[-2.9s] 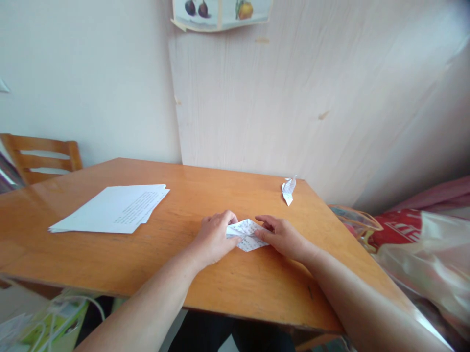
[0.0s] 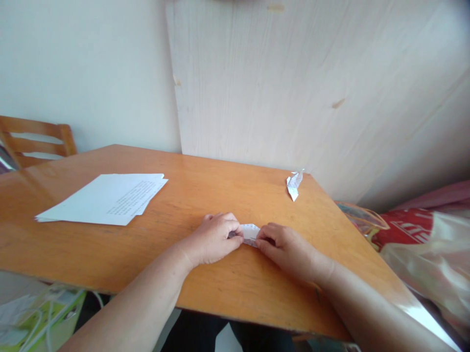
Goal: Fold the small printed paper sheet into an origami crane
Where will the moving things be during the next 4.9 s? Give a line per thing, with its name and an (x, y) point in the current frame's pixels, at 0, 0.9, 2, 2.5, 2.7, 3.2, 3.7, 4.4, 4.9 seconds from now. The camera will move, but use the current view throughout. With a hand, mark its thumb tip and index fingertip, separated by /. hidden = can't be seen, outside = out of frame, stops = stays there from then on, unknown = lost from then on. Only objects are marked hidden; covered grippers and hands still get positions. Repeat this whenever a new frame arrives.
right hand: (259, 241)/(262, 250) (260, 253)/(259, 251) (259, 243)/(261, 246) (261, 249)/(260, 251) (259, 243)/(261, 250) stops

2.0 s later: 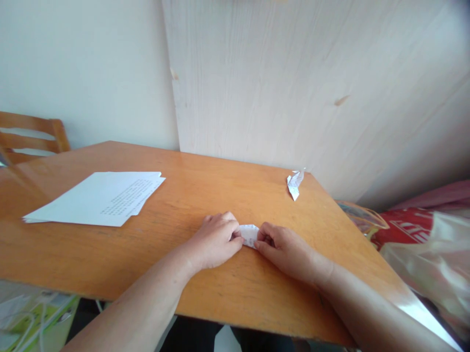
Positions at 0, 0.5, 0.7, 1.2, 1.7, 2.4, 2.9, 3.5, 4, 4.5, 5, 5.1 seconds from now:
right hand: (260, 244)/(262, 247) (262, 251)/(261, 252) (261, 244)/(262, 252) (263, 246)/(263, 244) (264, 245)/(264, 244) (262, 246)/(257, 248) (263, 243)/(259, 246) (259, 263)/(255, 253) (260, 266)/(253, 248) (269, 270)/(262, 252) (287, 267)/(286, 272) (286, 259)/(279, 262)

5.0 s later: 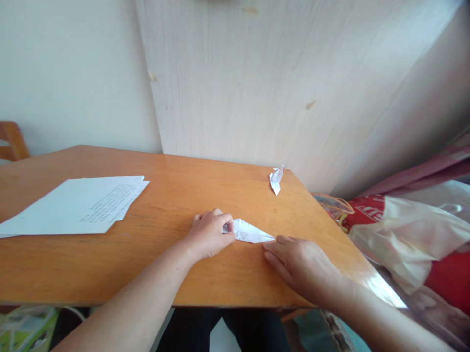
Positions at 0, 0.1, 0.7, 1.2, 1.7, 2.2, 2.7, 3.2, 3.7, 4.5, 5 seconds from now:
small folded printed paper sheet: (243, 231) (243, 231) (239, 227) (234, 228) stops
left hand: (230, 233)/(231, 232) (231, 233)/(231, 232) (231, 229)/(230, 232) (225, 227)/(223, 236) (233, 231)/(221, 236) (226, 230)/(221, 234) (216, 227)/(220, 230) (232, 231)/(223, 228) (221, 230)/(222, 227) (223, 244)/(235, 227) (228, 245)/(239, 239)
right hand: (270, 252)/(270, 258) (268, 246)/(263, 249) (248, 249)/(238, 243) (246, 247)/(240, 249) (250, 246)/(243, 245) (250, 247)/(239, 242) (250, 247)/(241, 243) (248, 246)/(241, 245) (249, 247)/(241, 242) (250, 241)/(237, 240) unknown

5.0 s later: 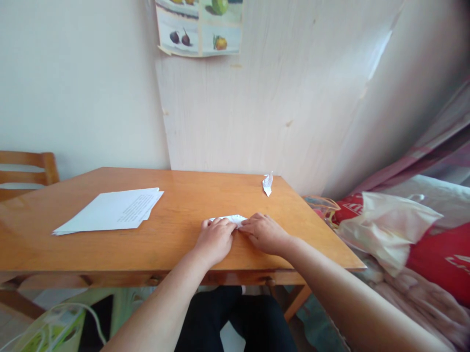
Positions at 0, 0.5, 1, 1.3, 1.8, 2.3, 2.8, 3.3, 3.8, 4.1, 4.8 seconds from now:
small folded printed paper sheet: (234, 221) (237, 223) (237, 222) (238, 229) (237, 235) (232, 237) stops
left hand: (230, 233)/(238, 229) (230, 233)/(238, 230) (236, 231)/(238, 229) (239, 232)/(235, 234) (220, 246)/(238, 236) (220, 243)/(235, 234) (223, 245)/(231, 237) (224, 243)/(228, 242) (224, 239)/(228, 242) (225, 238)/(225, 242) (226, 236)/(225, 241)

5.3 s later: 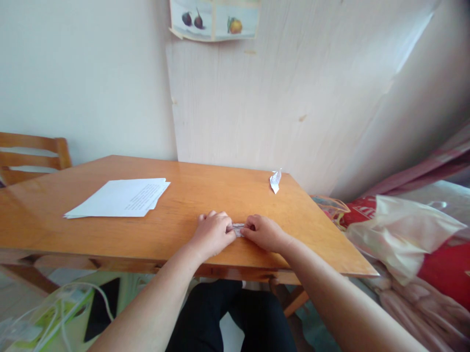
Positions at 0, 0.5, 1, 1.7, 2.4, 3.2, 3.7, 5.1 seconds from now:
left hand: (231, 231)/(229, 235) (233, 231)/(233, 227) (233, 230)/(236, 233) (236, 230)/(236, 231) (236, 231)/(237, 231) (237, 229)/(235, 230) (232, 226)/(233, 226) (228, 228)/(222, 234)
right hand: (245, 231)/(250, 235) (245, 233)/(248, 232) (246, 232)/(249, 232) (245, 232)/(249, 232) (258, 236)/(262, 233) (238, 246)/(235, 227) (232, 263)/(233, 228) (232, 265)/(233, 230)

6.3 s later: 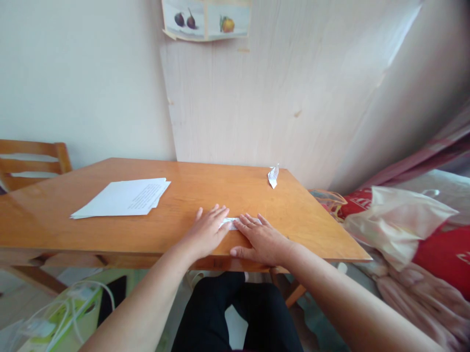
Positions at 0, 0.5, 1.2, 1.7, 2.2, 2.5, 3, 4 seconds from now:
small folded printed paper sheet: (231, 224) (229, 224) (229, 224) (231, 224) (242, 231) (245, 245) (248, 253) (236, 287)
left hand: (228, 224)/(229, 213) (229, 237)/(221, 220) (204, 232)/(213, 222) (208, 232)/(213, 226) (234, 241)/(241, 232) (239, 240)/(242, 237) (243, 249)/(244, 241) (236, 280)/(240, 278)
right hand: (232, 255)/(234, 223) (233, 255)/(234, 225) (232, 255)/(234, 223) (231, 254)/(234, 225) (255, 240)/(251, 241) (258, 246)/(249, 246) (255, 255)/(249, 281) (248, 289)/(245, 305)

